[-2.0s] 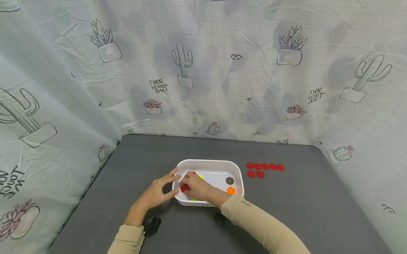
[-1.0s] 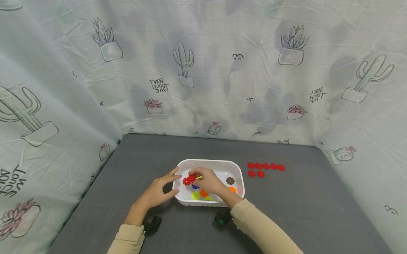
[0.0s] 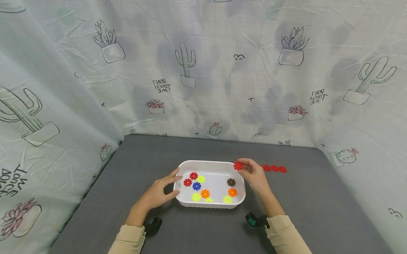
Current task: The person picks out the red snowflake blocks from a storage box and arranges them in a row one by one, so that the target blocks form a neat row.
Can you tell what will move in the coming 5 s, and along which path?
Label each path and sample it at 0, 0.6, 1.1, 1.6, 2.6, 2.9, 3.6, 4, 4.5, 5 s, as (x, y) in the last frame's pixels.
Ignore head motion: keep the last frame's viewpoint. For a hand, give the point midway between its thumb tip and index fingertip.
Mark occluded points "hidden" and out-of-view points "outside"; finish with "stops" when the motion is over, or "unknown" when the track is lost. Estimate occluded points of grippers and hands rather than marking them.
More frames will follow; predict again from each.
red snowflake block: (238, 166) (265, 169) (271, 173) (271, 175) stops
right hand: (237, 167) (265, 169) (271, 173) (271, 175) (270, 171) (260, 168) (221, 165) (199, 169) (184, 172) (184, 180)

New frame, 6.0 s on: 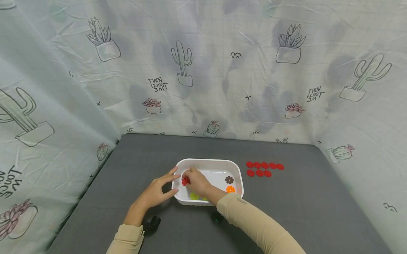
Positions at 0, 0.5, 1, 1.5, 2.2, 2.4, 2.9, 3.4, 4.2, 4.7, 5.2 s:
red snowflake block: (186, 181) (186, 180) (187, 176) (190, 172) (215, 165) (228, 163) (255, 165) (276, 169) (277, 173) stops
right hand: (182, 183) (182, 182) (183, 177) (188, 172) (215, 166) (228, 164) (256, 166) (275, 170) (278, 173) stops

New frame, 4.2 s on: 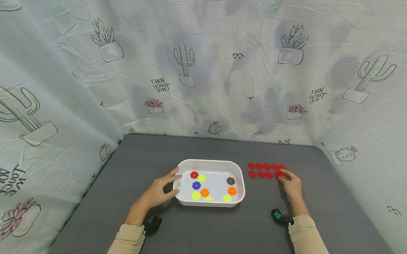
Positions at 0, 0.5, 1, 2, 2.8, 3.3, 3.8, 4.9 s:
right hand: (280, 174) (281, 175) (282, 173) (258, 165) (218, 165) (197, 165) (192, 167) (190, 178)

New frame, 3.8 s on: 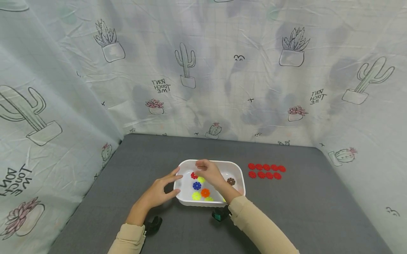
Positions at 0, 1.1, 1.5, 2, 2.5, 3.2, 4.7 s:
red snowflake block: (194, 175) (193, 180) (193, 178) (192, 177) (192, 177) (193, 175) (271, 169)
right hand: (192, 169) (191, 180) (190, 179) (188, 180) (188, 179) (191, 175) (272, 170)

